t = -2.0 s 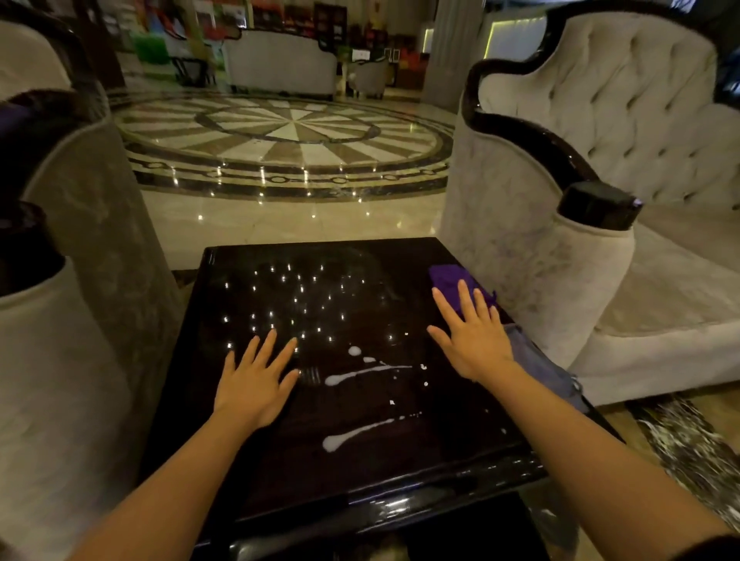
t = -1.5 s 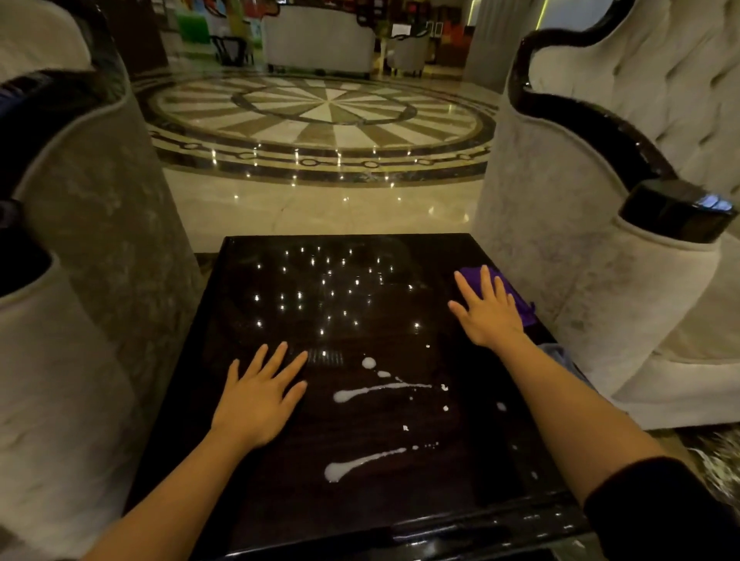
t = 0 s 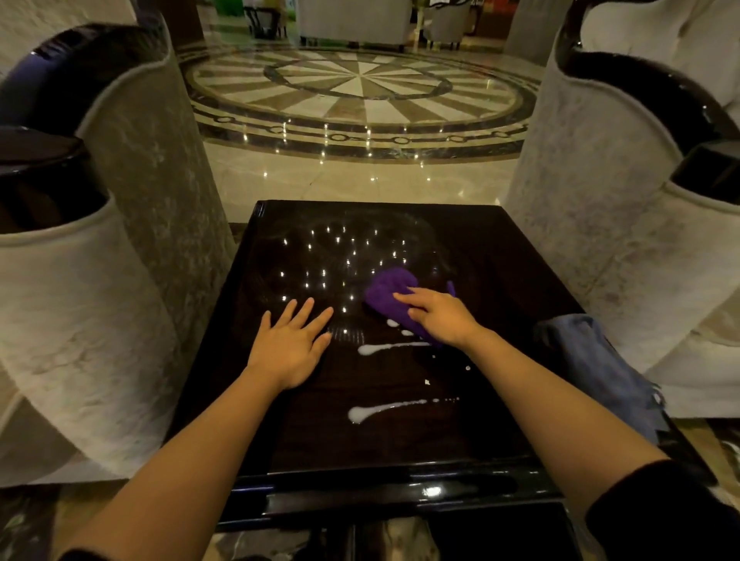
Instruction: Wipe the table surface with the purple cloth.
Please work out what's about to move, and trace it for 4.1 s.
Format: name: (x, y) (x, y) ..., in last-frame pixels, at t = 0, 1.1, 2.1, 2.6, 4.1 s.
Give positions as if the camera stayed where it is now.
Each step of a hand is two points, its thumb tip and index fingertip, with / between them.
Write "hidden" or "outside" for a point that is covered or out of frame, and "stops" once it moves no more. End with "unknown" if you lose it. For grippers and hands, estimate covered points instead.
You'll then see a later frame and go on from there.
purple cloth: (399, 300) (382, 443) (532, 363) (522, 349) (449, 485)
left hand: (328, 330)/(328, 302) (320, 369)/(316, 335) stops
right hand: (409, 306)/(395, 290) (415, 435)/(377, 425) (557, 365)/(546, 325) (510, 351)/(525, 326) (473, 515)/(440, 486)

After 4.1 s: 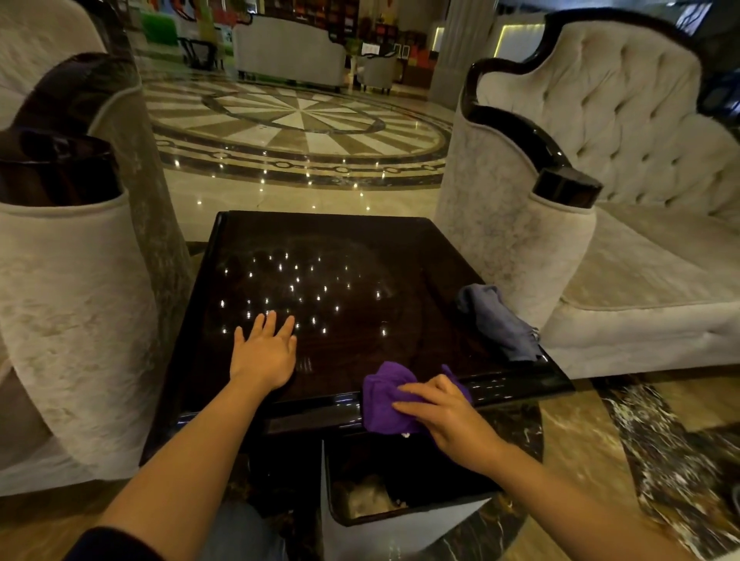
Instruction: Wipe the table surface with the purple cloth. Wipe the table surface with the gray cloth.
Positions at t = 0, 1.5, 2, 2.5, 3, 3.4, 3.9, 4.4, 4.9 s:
purple cloth: (399, 399) (413, 384) (420, 379) (434, 375) (435, 275) (446, 241) (441, 260) (448, 261) (448, 261)
gray cloth: (499, 320) (499, 320) (499, 320) (499, 320) (499, 320) (499, 320) (499, 320) (499, 320) (435, 283)
left hand: (292, 335)/(287, 312) (293, 333)/(288, 311) (293, 333)/(288, 311) (308, 322)/(302, 300) (337, 295)/(331, 271) (316, 290)/(312, 272) (318, 291)/(314, 273) (312, 288)/(308, 270) (297, 302)/(292, 279)
right hand: (417, 422)/(392, 404) (424, 418)/(403, 381) (427, 420)/(409, 380) (440, 396)/(424, 362) (434, 277)/(429, 250) (439, 235)/(442, 221) (441, 253)/(448, 238) (463, 311)/(476, 279) (428, 266)/(422, 245)

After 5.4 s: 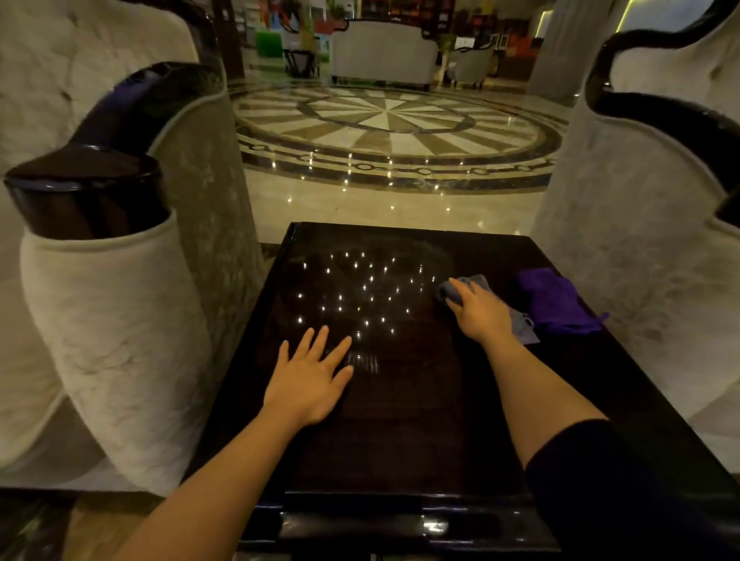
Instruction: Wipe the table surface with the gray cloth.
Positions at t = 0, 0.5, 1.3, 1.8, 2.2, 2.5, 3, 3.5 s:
gray cloth: (486, 308) (438, 352) (497, 419) (499, 326) (510, 366) (506, 445) (560, 448) (586, 372)
right hand: (449, 297)/(453, 276) (405, 363)/(392, 336) (481, 404)/(459, 389) (473, 318)/(469, 294) (480, 375)/(465, 353) (472, 457)/(456, 427) (544, 444)/(516, 414) (559, 369)/(573, 342)

